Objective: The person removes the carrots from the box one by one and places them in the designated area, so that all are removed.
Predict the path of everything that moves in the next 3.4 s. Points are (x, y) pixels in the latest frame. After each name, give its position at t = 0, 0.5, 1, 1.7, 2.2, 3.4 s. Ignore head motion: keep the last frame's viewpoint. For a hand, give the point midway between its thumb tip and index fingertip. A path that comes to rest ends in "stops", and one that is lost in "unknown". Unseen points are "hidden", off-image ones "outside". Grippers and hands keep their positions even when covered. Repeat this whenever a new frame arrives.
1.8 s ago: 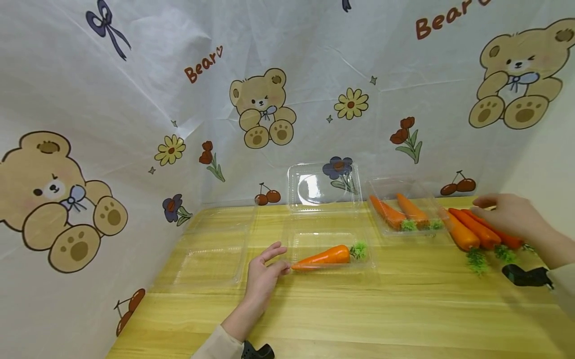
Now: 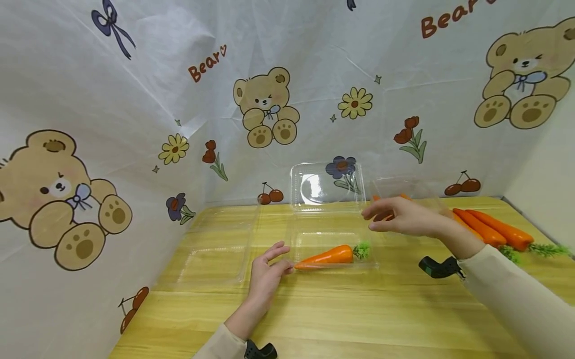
orange toy carrot: (331, 257) (331, 257) (331, 257) (332, 258) (332, 257) (346, 232)
right hand: (371, 223) (356, 235) (345, 244) (341, 252) (345, 259) (357, 234)

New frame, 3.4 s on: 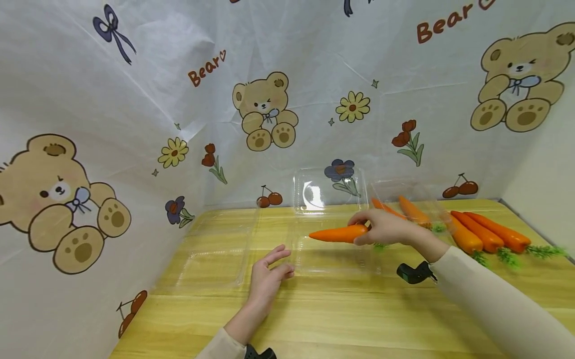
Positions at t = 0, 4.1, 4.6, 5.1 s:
orange toy carrot: (344, 234) hidden (528, 237) (528, 237)

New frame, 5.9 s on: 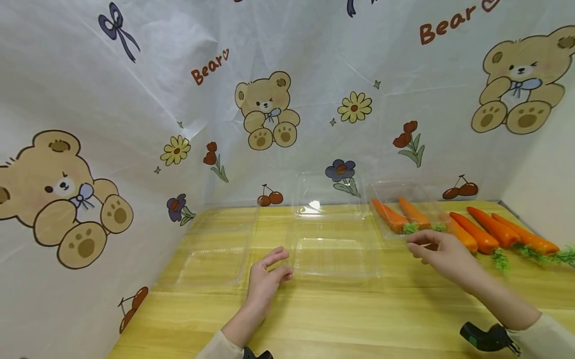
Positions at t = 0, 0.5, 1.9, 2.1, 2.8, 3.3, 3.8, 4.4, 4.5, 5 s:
clear plastic clamshell box: (334, 246) (334, 247) (316, 250) (310, 250) (295, 250) stops
left hand: (293, 263) (293, 265) (274, 271) (268, 270) (251, 274) (245, 273) (260, 261) (309, 254) (315, 253) (348, 251)
right hand: (410, 244) (380, 251) (360, 249) (355, 248) (340, 250) (337, 253) (360, 250) (392, 246) (396, 245) (407, 237)

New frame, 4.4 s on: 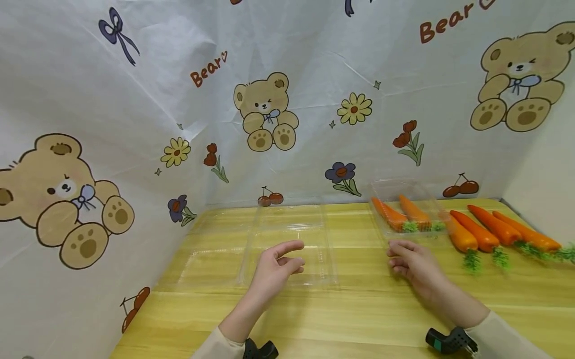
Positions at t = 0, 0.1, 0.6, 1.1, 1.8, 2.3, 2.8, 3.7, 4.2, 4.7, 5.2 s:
clear plastic clamshell box: (407, 210) (407, 210) (407, 210) (406, 211) (401, 228) (398, 233) (396, 234) (396, 231) (399, 232) stops
light orange toy carrot: (416, 212) (416, 212) (416, 212) (414, 212) (403, 220) (398, 224) (395, 227) stops
deep orange toy carrot: (392, 216) (392, 216) (392, 216) (390, 215) (387, 231) (387, 239) (389, 243) (389, 242) (393, 244) (395, 246) (397, 246)
left hand: (307, 253) (314, 252) (347, 250) (374, 255) (384, 251) (380, 246) (369, 240) (369, 242) (369, 242) (369, 248) (369, 251)
right hand: (391, 245) (396, 244) (406, 236) (408, 236) (427, 252) (442, 257) (447, 259) (446, 254) (453, 253) (458, 252) (463, 251)

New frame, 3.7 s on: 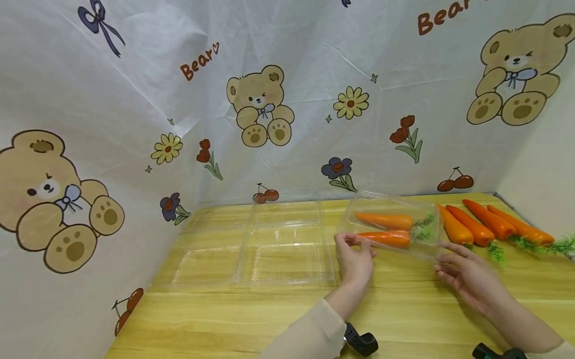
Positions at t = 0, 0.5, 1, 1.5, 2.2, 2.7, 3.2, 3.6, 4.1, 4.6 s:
clear plastic clamshell box: (394, 227) (397, 228) (398, 229) (401, 229) (407, 237) stops
light orange toy carrot: (389, 220) (390, 222) (390, 224) (390, 224) (392, 233) stops
deep orange toy carrot: (387, 238) (391, 240) (393, 243) (395, 243) (401, 253) stops
left hand: (367, 239) (366, 239) (367, 245) (367, 248) (374, 264) (375, 265) (375, 268) stops
right hand: (444, 250) (450, 249) (455, 248) (461, 247) (465, 250) (472, 262) (474, 271) (474, 268) stops

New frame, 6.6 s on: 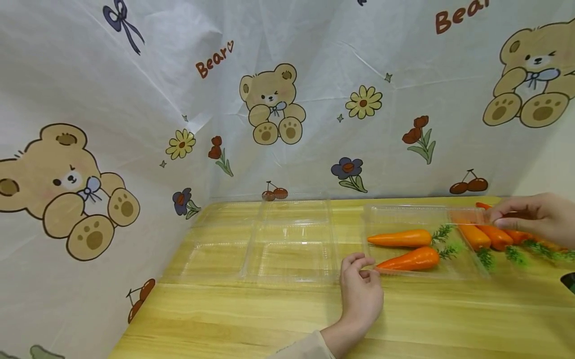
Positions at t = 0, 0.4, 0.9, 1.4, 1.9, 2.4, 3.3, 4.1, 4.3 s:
clear plastic clamshell box: (423, 237) (423, 230) (417, 226) (413, 223) (410, 224) (409, 227) stops
right hand: (500, 221) (489, 185) (463, 172) (451, 179) (443, 192) (440, 197) (419, 218) (410, 242) (410, 243)

